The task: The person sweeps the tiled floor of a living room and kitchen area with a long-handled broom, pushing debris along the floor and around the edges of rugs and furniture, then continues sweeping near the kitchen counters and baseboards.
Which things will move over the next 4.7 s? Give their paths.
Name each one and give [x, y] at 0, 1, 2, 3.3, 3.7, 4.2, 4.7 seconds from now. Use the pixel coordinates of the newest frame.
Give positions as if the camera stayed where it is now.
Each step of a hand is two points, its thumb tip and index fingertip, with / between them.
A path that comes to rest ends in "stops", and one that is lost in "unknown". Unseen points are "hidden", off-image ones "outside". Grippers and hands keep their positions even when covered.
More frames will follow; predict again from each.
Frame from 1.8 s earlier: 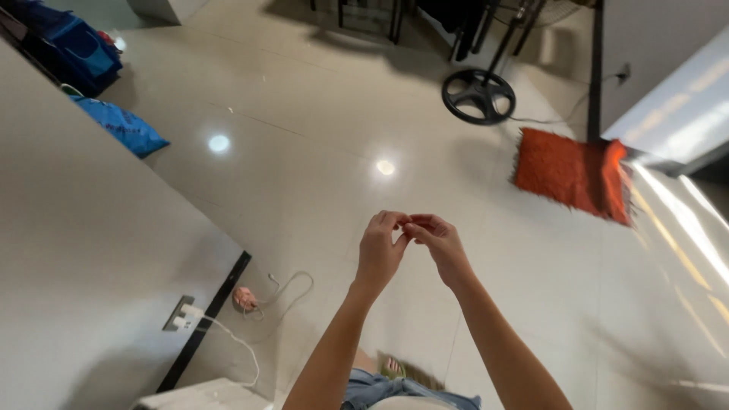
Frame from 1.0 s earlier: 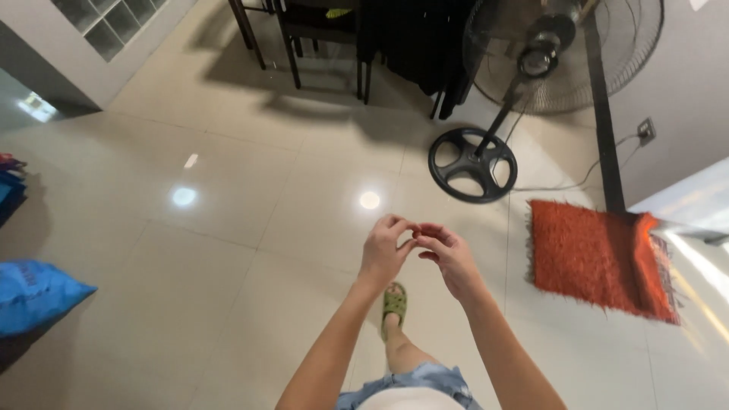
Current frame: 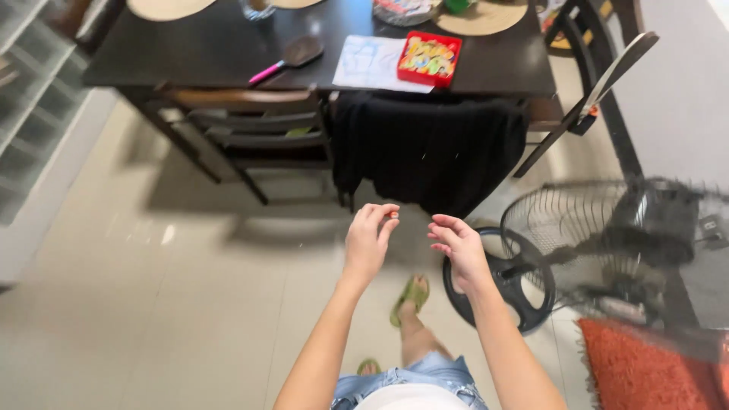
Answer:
left hand: [395, 219]/[394, 208] [442, 52]/[446, 45] [516, 395]/[526, 403] unknown
right hand: [434, 226]/[432, 217] [452, 78]/[457, 76] outside outside unknown

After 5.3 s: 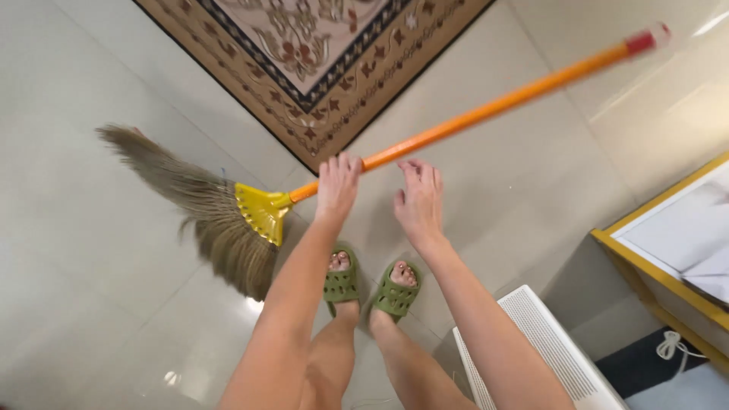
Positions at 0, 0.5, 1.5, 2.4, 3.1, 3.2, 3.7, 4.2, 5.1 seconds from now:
broom with orange handle: [364, 165] outside hidden hidden hidden hidden hidden hidden hidden
left hand: [350, 174]/[353, 161] [412, 360]/[430, 336] unknown
right hand: [401, 190]/[401, 162] outside unknown

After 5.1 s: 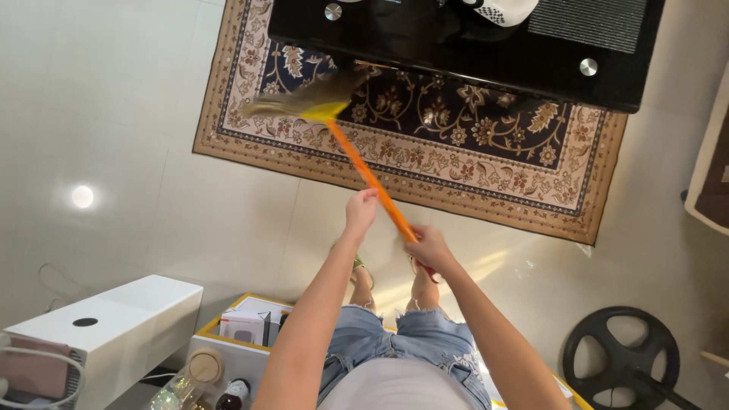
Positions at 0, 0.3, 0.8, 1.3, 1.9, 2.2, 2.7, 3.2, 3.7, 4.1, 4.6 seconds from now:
broom with orange handle: [345, 142] [468, 152] [383, 136] [416, 161] [399, 184] [342, 163] [519, 192] [394, 158] [192, 77] [223, 100] [114, 5]
left hand: [373, 196]/[376, 190] [379, 204]/[382, 201] [364, 201]/[369, 198] [389, 203]/[394, 200] [373, 210]/[376, 209] [395, 217]/[384, 214] [507, 217]/[506, 226] [366, 183]/[371, 179] [236, 164]/[242, 157] [219, 160]/[226, 153] [212, 78]/[218, 75]
right hand: [406, 245]/[402, 232] [459, 235]/[460, 234] [411, 200]/[415, 199] [467, 273]/[469, 257] [396, 250]/[401, 252] [394, 244]/[397, 246] [523, 244]/[528, 252] [378, 188]/[386, 196] [271, 155]/[271, 149] [246, 138]/[250, 140] [223, 54]/[212, 44]

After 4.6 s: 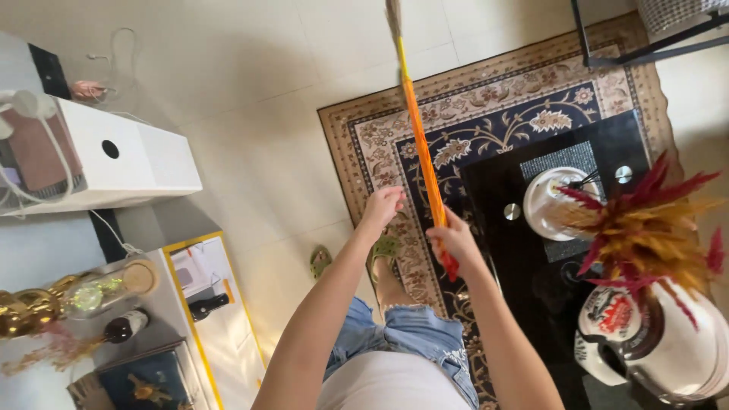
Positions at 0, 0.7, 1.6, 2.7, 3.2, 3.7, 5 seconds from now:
broom with orange handle: [415, 114] [346, 52] [353, 101] [299, 122] outside outside outside
left hand: [397, 192]/[403, 190] [330, 112]/[336, 109] [339, 103]/[340, 97] [326, 128]/[323, 124] outside [342, 13]/[344, 14] outside
right hand: [426, 233]/[429, 205] [361, 111]/[365, 111] [390, 69]/[397, 80] [361, 94]/[361, 95] outside outside outside

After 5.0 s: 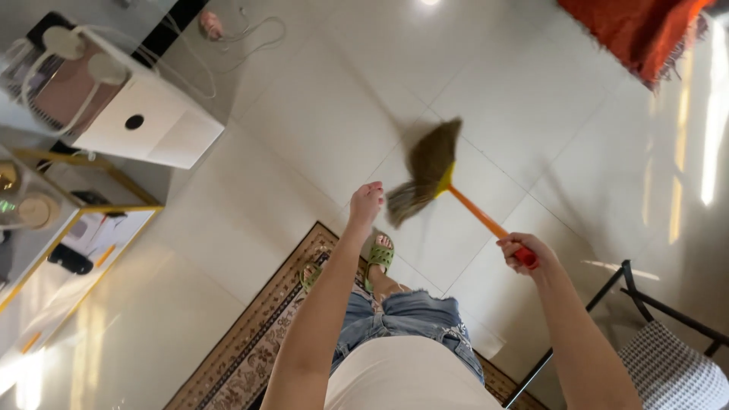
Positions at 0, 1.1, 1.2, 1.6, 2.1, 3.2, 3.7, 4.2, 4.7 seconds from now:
broom with orange handle: [462, 198] [274, 69] [325, 70] [501, 85] [550, 9] outside outside outside outside
left hand: [376, 191]/[381, 185] [281, 97]/[286, 94] [301, 94]/[306, 91] [433, 51]/[436, 54] [457, 14]/[462, 19] outside outside outside outside
right hand: [504, 239]/[503, 241] [305, 118]/[309, 121] [353, 110]/[356, 116] [517, 135]/[514, 138] [478, 62]/[477, 63] outside outside outside outside

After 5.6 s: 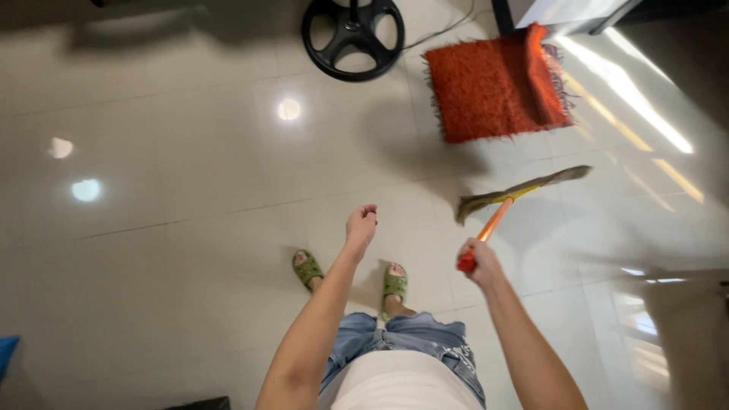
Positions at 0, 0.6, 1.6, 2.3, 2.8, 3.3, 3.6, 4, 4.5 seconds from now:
broom with orange handle: [501, 212] [164, 197] [463, 212] [512, 130] [551, 233] outside outside [533, 357] [687, 227]
left hand: [372, 212]/[376, 208] [192, 219]/[199, 213] [411, 173]/[418, 172] [472, 147]/[478, 152] [516, 208]/[517, 213] [525, 372]/[516, 369] [528, 356]/[520, 356] [581, 279]/[576, 281] [656, 209]/[648, 210]
right hand: [465, 243]/[470, 244] [211, 245]/[217, 246] [462, 260]/[457, 263] [460, 178]/[451, 178] [510, 264]/[502, 266] [504, 389]/[499, 390] outside [511, 307]/[508, 311] [661, 209]/[657, 210]

